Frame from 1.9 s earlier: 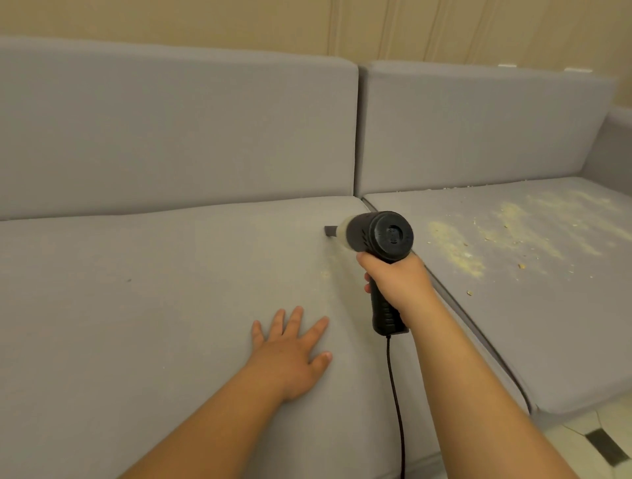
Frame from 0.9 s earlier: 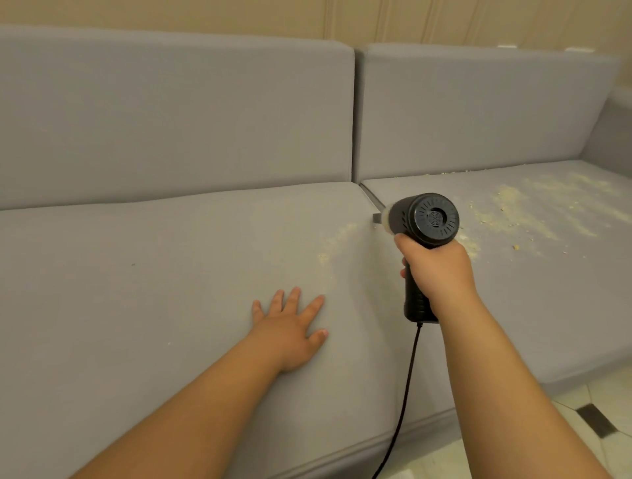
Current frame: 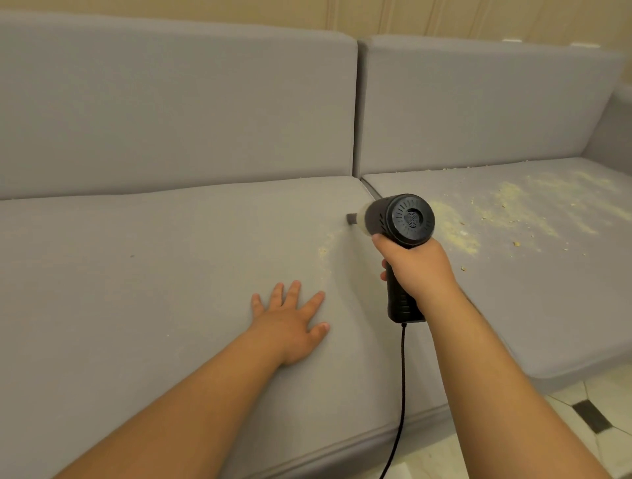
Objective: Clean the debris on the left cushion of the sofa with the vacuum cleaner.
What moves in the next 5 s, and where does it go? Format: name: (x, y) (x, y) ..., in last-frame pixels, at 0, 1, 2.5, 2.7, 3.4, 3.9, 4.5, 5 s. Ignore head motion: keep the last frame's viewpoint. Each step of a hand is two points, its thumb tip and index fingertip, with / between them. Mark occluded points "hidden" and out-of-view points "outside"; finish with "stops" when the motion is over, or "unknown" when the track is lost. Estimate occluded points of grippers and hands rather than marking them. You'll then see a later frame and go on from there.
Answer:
black handheld vacuum cleaner: (399, 231) (397, 249) (390, 265) (381, 258) (394, 274) (400, 276) (344, 215) (367, 218)
left hand: (326, 320)/(321, 288) (312, 329)/(305, 295) (299, 356)/(293, 318) (303, 359)/(296, 319) (302, 364)/(295, 322) (299, 358)/(293, 317) (275, 308)/(270, 279) (275, 311)/(269, 282)
right hand: (377, 237)/(382, 238) (371, 258)/(375, 263) (352, 275)/(367, 278) (344, 272)/(358, 283) (352, 291)/(367, 303) (357, 293)/(374, 303) (317, 222)/(325, 229) (341, 217)/(349, 225)

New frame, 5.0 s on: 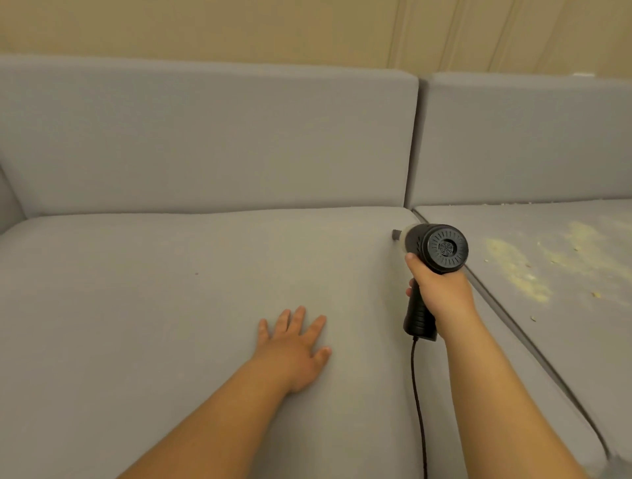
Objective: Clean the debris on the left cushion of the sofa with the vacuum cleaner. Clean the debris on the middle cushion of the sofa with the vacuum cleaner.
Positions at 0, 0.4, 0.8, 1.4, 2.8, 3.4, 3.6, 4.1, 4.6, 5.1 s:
black handheld vacuum cleaner: (434, 259) (350, 236) (236, 270) (283, 415) outside hidden hidden hidden hidden outside
left hand: (328, 344)/(322, 312) (272, 344)/(265, 311) (166, 368)/(159, 333) (221, 417)/(207, 351) outside outside outside outside outside outside
right hand: (406, 256)/(414, 264) (328, 237)/(334, 245) (217, 289)/(230, 290) (242, 467)/(272, 465) outside unknown

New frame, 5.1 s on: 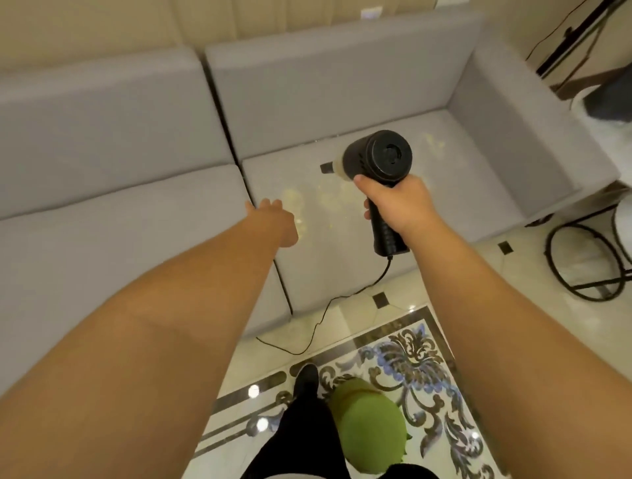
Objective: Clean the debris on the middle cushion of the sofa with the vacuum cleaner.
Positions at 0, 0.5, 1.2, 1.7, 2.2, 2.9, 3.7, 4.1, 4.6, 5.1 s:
black handheld vacuum cleaner: (378, 168) (398, 157) (387, 165) (343, 181) (319, 185) (344, 206) (334, 215) (353, 205) (346, 210) (351, 209)
left hand: (281, 233)/(281, 221) (306, 244)/(298, 234) (341, 242)/(329, 233) (324, 243)/(309, 230) (312, 234)/(297, 221) (323, 254)/(310, 241) stops
right hand: (360, 177)/(365, 181) (384, 168)/(389, 169) (380, 175)/(382, 176) (338, 191)/(340, 190) (314, 194)/(316, 192) (338, 215)/(341, 213) (328, 224)/(330, 224) (345, 213)/(347, 210) (339, 218)/(341, 217) (343, 216)/(347, 215)

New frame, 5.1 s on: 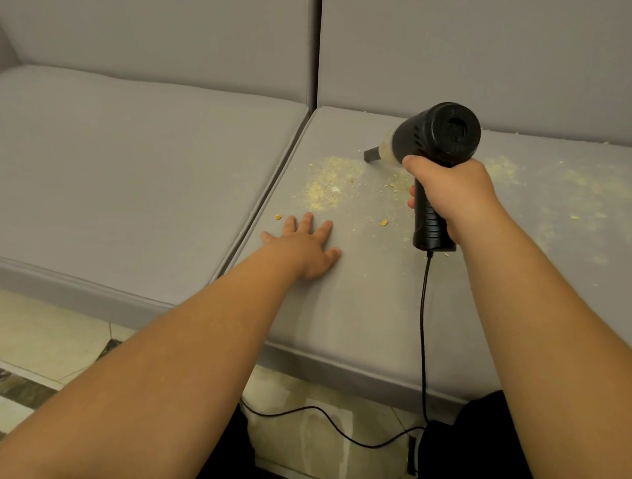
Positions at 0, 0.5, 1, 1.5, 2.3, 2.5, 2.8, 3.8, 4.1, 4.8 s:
black handheld vacuum cleaner: (436, 146) (434, 141) (396, 143) (380, 145) (375, 188) (395, 184) (432, 164) (414, 152) (442, 161) (420, 157)
left hand: (339, 247)/(328, 218) (337, 247)/(327, 218) (339, 249)/(328, 218) (332, 249)/(323, 221) (322, 288)/(311, 252) (325, 286)/(315, 252) (329, 279)/(319, 245) (339, 257)/(332, 226) (342, 255)/(334, 225) (343, 254)/(334, 224)
right hand: (408, 158)/(418, 161) (405, 151)/(414, 157) (370, 157)/(377, 165) (355, 160)/(364, 170) (345, 216)/(358, 222) (363, 212)/(376, 217) (396, 182)/(405, 193) (386, 160)/(390, 175) (408, 168)/(414, 180) (391, 163)/(395, 179)

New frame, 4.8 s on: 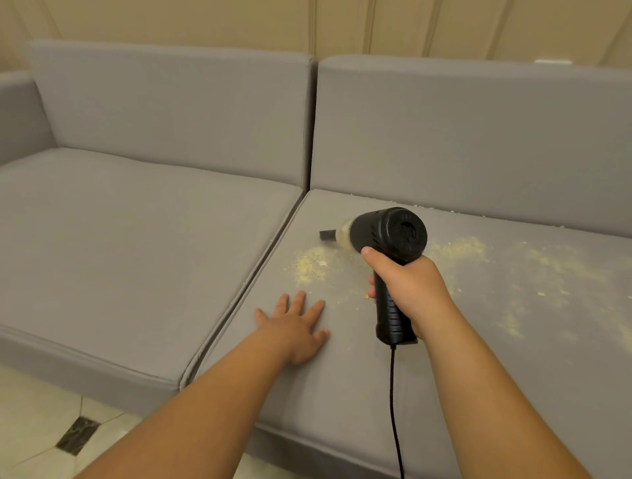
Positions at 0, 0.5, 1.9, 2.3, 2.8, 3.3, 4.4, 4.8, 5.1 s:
black handheld vacuum cleaner: (389, 245) (393, 245) (406, 252) (385, 260) (410, 261) (359, 276) (370, 275) (384, 279) (350, 274)
left hand: (328, 327)/(321, 297) (328, 327)/(321, 297) (324, 332)/(317, 301) (323, 341)/(316, 309) (315, 349)/(309, 315) (319, 354)/(313, 321) stops
right hand: (365, 249)/(370, 262) (365, 251)/(371, 268) (375, 259)/(385, 272) (355, 268)/(364, 289) (376, 272)/(388, 281) (328, 286)/(340, 303) (335, 292)/(351, 307) (351, 294)/(364, 312) (325, 286)/(335, 299)

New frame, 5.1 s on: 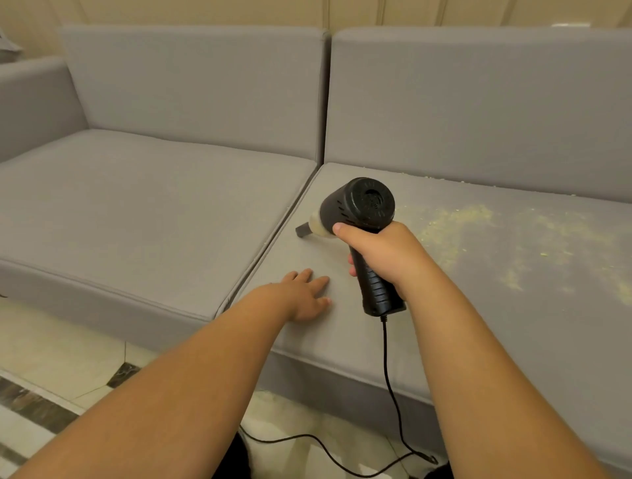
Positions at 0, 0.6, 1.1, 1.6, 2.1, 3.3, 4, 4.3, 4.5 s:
black handheld vacuum cleaner: (358, 216) (472, 180) (440, 184) (474, 187) (435, 177) (479, 180) (470, 206) (459, 210) (458, 201)
left hand: (329, 298)/(323, 274) (364, 265)/(356, 240) (369, 257)/(361, 234) (369, 255)/(360, 234) (369, 253)/(358, 232) (366, 251)/(359, 230) (360, 269)/(350, 245) stops
right hand: (337, 226)/(345, 239) (445, 189)/(453, 190) (418, 190)/(423, 196) (451, 189)/(456, 195) (415, 177)/(418, 186) (459, 176)/(464, 188) (444, 204)/(447, 220) (434, 209)/(438, 221) (436, 200)/(437, 215)

